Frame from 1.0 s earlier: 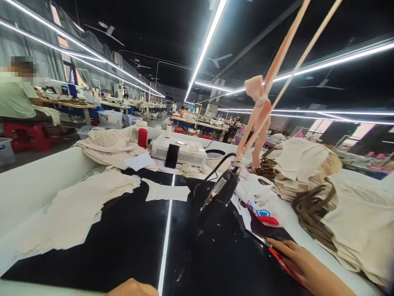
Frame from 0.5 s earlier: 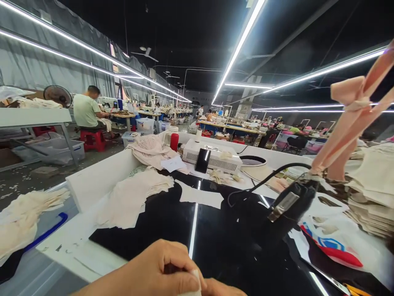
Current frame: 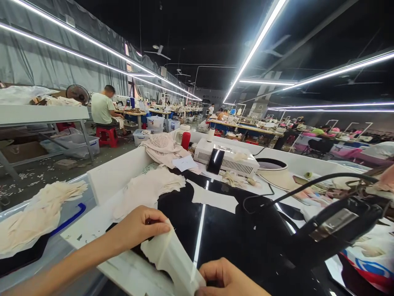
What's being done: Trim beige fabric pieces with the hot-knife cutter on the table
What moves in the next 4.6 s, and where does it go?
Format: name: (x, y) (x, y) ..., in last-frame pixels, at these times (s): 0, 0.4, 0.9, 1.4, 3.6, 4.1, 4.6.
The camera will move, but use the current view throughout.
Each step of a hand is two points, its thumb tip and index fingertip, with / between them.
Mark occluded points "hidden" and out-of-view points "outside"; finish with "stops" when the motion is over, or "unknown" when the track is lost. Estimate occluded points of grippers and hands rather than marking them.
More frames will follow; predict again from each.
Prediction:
beige fabric piece: (174, 259) (207, 189) (210, 194) (210, 195) (215, 196) stops
beige fabric piece with seam: hidden hidden hidden hidden (206, 241) (198, 247) (190, 252)
left hand: (172, 227)/(170, 234) (195, 173)/(194, 178) (195, 197)/(200, 199) (189, 198)/(200, 198) unknown
right hand: (192, 288)/(196, 291) (222, 189)/(220, 191) (226, 202)/(219, 201) (235, 207)/(221, 201) (203, 277)/(201, 263) unknown

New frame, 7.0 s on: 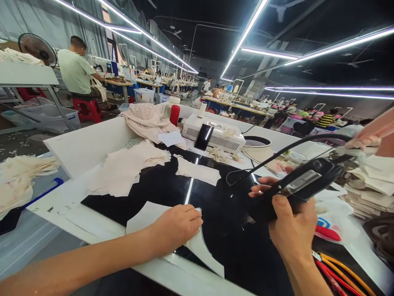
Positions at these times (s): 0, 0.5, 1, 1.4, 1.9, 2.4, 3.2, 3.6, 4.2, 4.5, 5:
black hot-knife cutter: (292, 189) (245, 174) (239, 171) (237, 173) (237, 173) (237, 173) (238, 174) (237, 175) (233, 175) (237, 175) (260, 188)
beige fabric piece with seam: (175, 232) (175, 236) (173, 235) (172, 234) (171, 233) (171, 235) (172, 235) (171, 235) (172, 235) (169, 231) (166, 218)
left hand: (197, 227)/(198, 229) (199, 229)/(199, 232) (198, 227)/(199, 232) (197, 226)/(199, 231) (196, 225)/(199, 228) (196, 226)/(194, 232) (196, 228)/(198, 232) (197, 227)/(196, 233) (195, 226)/(194, 232) (195, 226)/(193, 233) (184, 214)/(189, 208)
right hand: (272, 191)/(283, 171) (233, 176)/(241, 166) (232, 176)/(235, 164) (231, 177)/(233, 169) (228, 179)/(230, 172) (227, 178)/(230, 171) (226, 177)/(231, 168) (225, 178)/(230, 169) (221, 177)/(227, 167) (224, 178)/(230, 168) (237, 192)/(244, 181)

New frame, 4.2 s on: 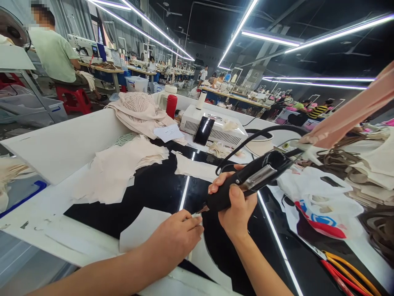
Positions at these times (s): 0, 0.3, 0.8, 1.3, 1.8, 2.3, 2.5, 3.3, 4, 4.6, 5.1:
black hot-knife cutter: (247, 181) (250, 180) (277, 196) (298, 217) (299, 218) (300, 221) (317, 228) (314, 231) (288, 211) (297, 217) (305, 227)
beige fabric piece with seam: (172, 240) (169, 236) (165, 223) (159, 221) (157, 219) (157, 221) (157, 221) (162, 223) stops
left hand: (196, 229)/(196, 235) (197, 229)/(195, 237) (185, 217)/(190, 211) (211, 260)/(213, 245) (208, 261)/(213, 246) (210, 260)/(213, 246) (212, 261)/(214, 246) (201, 257)/(204, 249) stops
right hand: (230, 182)/(235, 169) (233, 182)/(238, 169) (250, 199)/(256, 185) (270, 220)/(273, 198) (273, 221)/(274, 198) (274, 223)/(276, 202) (287, 234)/(283, 209) (281, 236)/(279, 209) (255, 216)/(261, 195) (264, 218)/(271, 199) (271, 232)/(272, 205)

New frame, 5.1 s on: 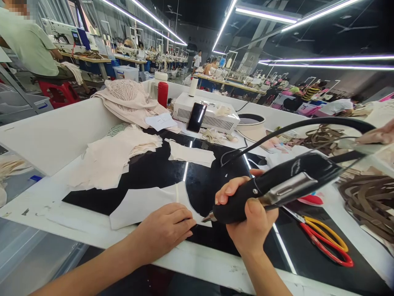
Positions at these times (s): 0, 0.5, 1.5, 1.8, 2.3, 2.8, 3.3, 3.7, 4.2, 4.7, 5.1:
black hot-knife cutter: (276, 187) (284, 193) hidden hidden hidden hidden (253, 166) (249, 165) (246, 167) (247, 168) (247, 173)
beige fabric piece with seam: (156, 204) (157, 204) (161, 203) (163, 209) (166, 219) (170, 230) (174, 227) (172, 226) stops

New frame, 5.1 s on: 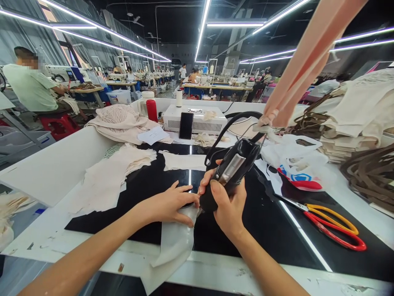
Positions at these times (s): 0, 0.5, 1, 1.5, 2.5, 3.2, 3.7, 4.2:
black hot-knife cutter: (230, 173) (231, 171) (230, 176) (238, 173) (241, 177) (247, 186) (231, 176) (200, 165)
beige fabric piece with seam: (175, 242) (175, 241) (174, 241) (174, 243) (168, 230) (172, 236) (174, 243) (177, 240)
left hand: (194, 226)/(200, 210) (193, 227)/(200, 211) (193, 227)/(201, 210) (179, 226)/(185, 226) (180, 204)/(182, 206) (176, 212)/(175, 217) (170, 223)/(178, 225) (171, 226)/(179, 224)
right hand: (209, 179)/(217, 174) (210, 179)/(217, 173) (209, 186)/(216, 172) (215, 182)/(223, 169) (218, 187)/(224, 170) (221, 196)/(226, 177) (208, 187)/(216, 169) (181, 174)/(191, 161)

